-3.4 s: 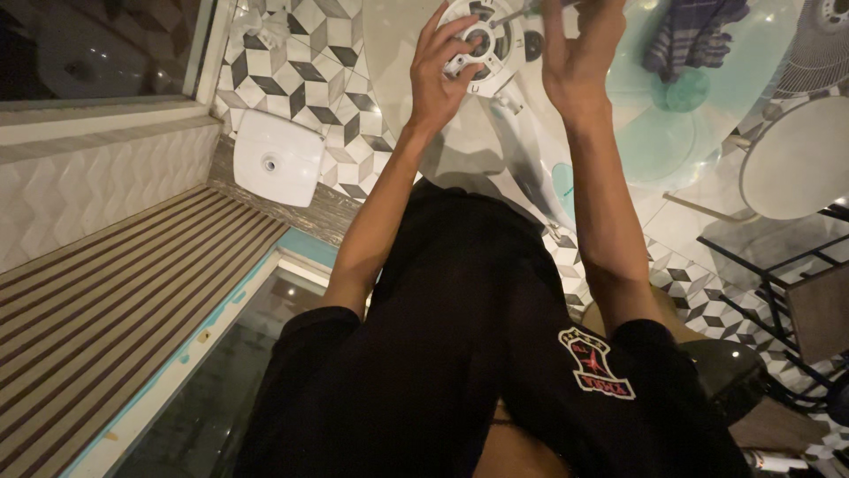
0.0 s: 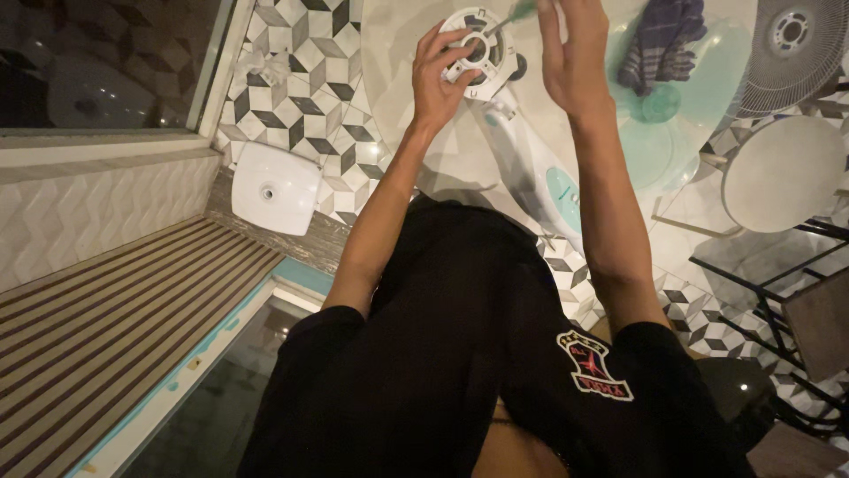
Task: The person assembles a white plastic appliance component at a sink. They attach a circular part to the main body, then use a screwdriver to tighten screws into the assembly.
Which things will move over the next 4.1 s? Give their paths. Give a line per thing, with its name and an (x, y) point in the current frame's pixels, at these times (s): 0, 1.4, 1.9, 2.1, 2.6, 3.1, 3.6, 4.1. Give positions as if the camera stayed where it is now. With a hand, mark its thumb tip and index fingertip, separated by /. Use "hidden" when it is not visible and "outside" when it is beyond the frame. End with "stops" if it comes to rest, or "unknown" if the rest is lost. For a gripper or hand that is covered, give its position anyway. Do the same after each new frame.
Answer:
green-handled screwdriver: (519, 13) hidden (524, 10) (516, 10) (520, 13) (541, 22) (594, 80) (552, 96)

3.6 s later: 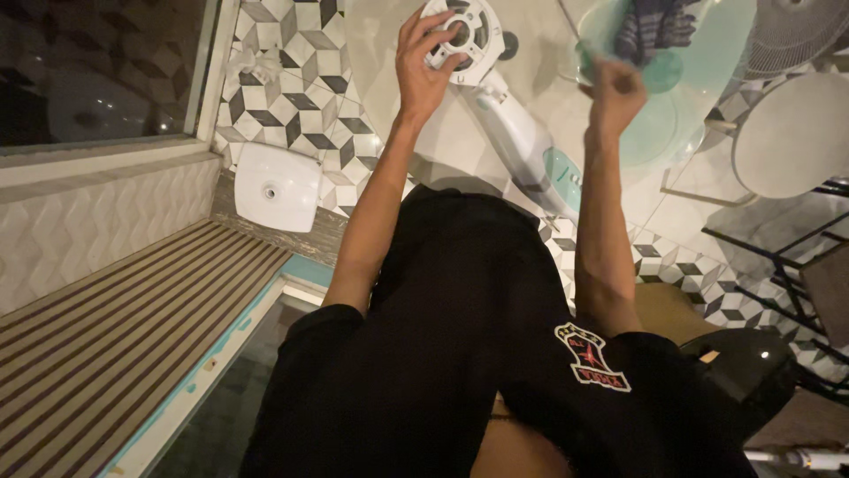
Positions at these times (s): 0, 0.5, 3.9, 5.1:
white fan motor body with control column: (491, 93) (496, 94) (550, 35) (536, 83)
green-handled screwdriver: (584, 50) (541, 71) (557, 58) (557, 58)
left hand: (462, 58)/(456, 34) (464, 60)/(457, 39) (507, 24)/outside (511, 51)/outside
right hand: (601, 57)/(605, 62) (537, 86)/(552, 85) outside outside

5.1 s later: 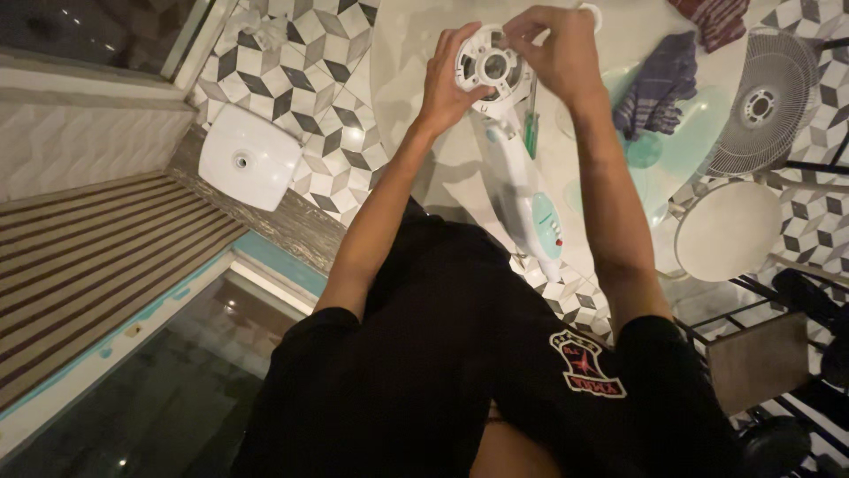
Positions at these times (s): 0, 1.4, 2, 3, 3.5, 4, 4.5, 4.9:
green-handled screwdriver: (532, 119) (532, 119) (532, 119) (532, 119) (532, 119) (532, 119) (549, 119) (593, 70)
right hand: (514, 37)/(509, 32) (494, 48)/(495, 45) (493, 47)/(493, 44) (486, 42)/(497, 26) (487, 43)/(501, 25) (536, 113)/(555, 105) (543, 129)/(556, 133) (598, 95)/(611, 73)

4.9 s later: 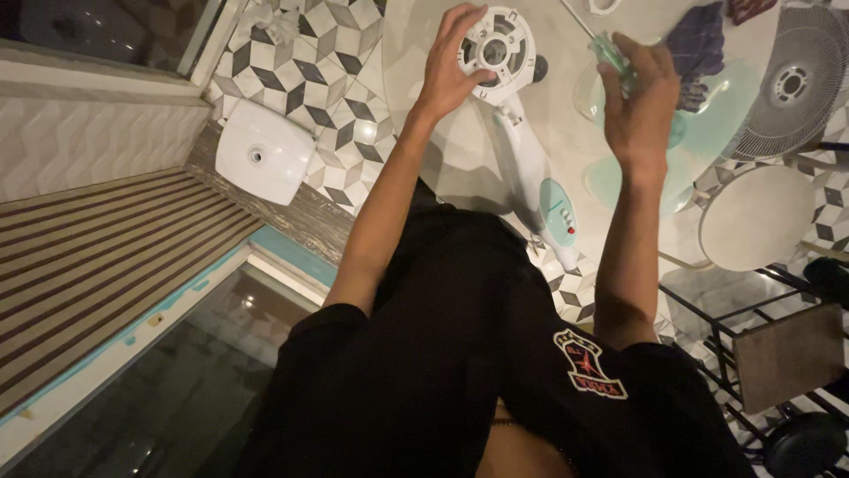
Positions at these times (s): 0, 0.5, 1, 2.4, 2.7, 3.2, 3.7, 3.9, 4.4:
green-handled screwdriver: (600, 44) (552, 25) (534, 7) (488, 24) (485, 16) (496, 13) (507, 20) stops
right hand: (606, 70)/(618, 46) (577, 29)/(618, 2) (545, 13)/outside (495, 27)/(498, 3) (510, 26)/outside (517, 22)/outside (508, 17)/(515, 2) (505, 12)/(515, 6) (512, 13)/outside

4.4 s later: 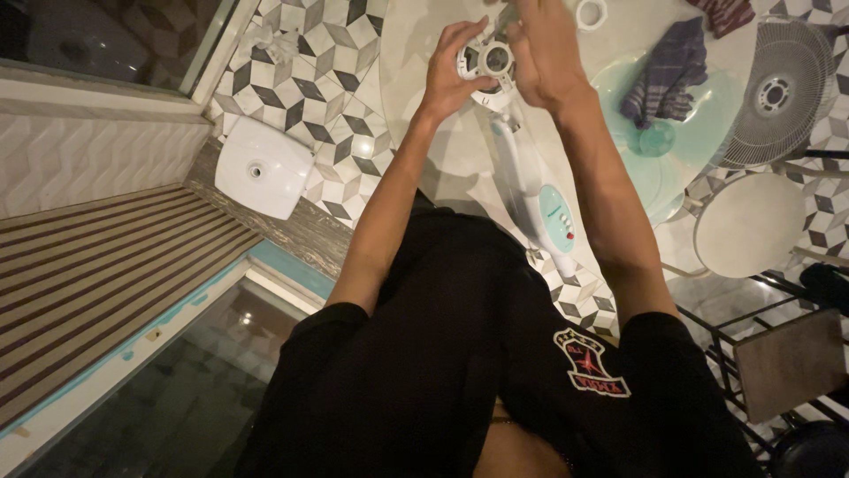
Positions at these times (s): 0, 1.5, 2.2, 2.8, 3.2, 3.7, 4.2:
right hand: (512, 22)/(507, 2) (498, 23)/outside (519, 24)/outside (503, 9)/outside (503, 15)/outside (498, 20)/outside (509, 12)/outside

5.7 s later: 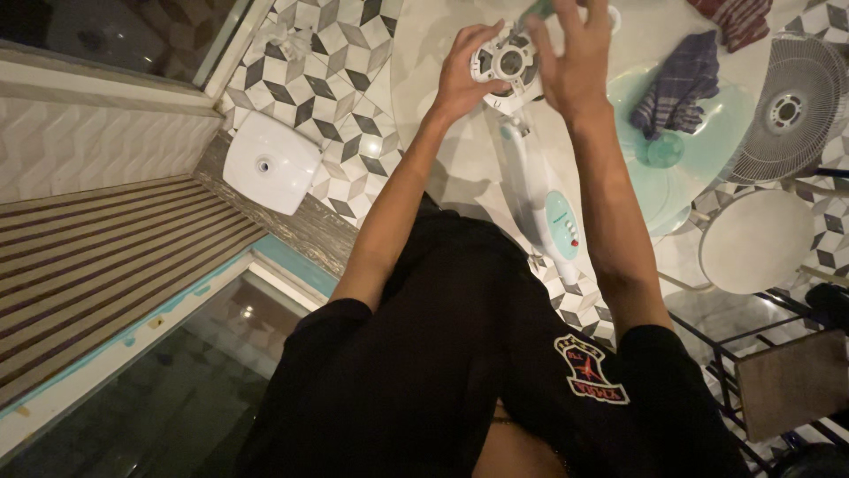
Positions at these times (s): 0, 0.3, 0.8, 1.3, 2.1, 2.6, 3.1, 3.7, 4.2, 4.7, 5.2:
green-handled screwdriver: (536, 12) (536, 15) (541, 14) (540, 19) (551, 18) (556, 30) (551, 26) (547, 29) (547, 24) (542, 40) (544, 25)
right hand: (538, 19)/outside (543, 19)/(557, 4) (545, 22)/outside (546, 31)/outside (534, 19)/outside (535, 33)/(555, 16) (532, 29)/(546, 7) (546, 40)/(549, 7) (537, 35)/(542, 2) (530, 38)/(533, 8) (543, 24)/outside

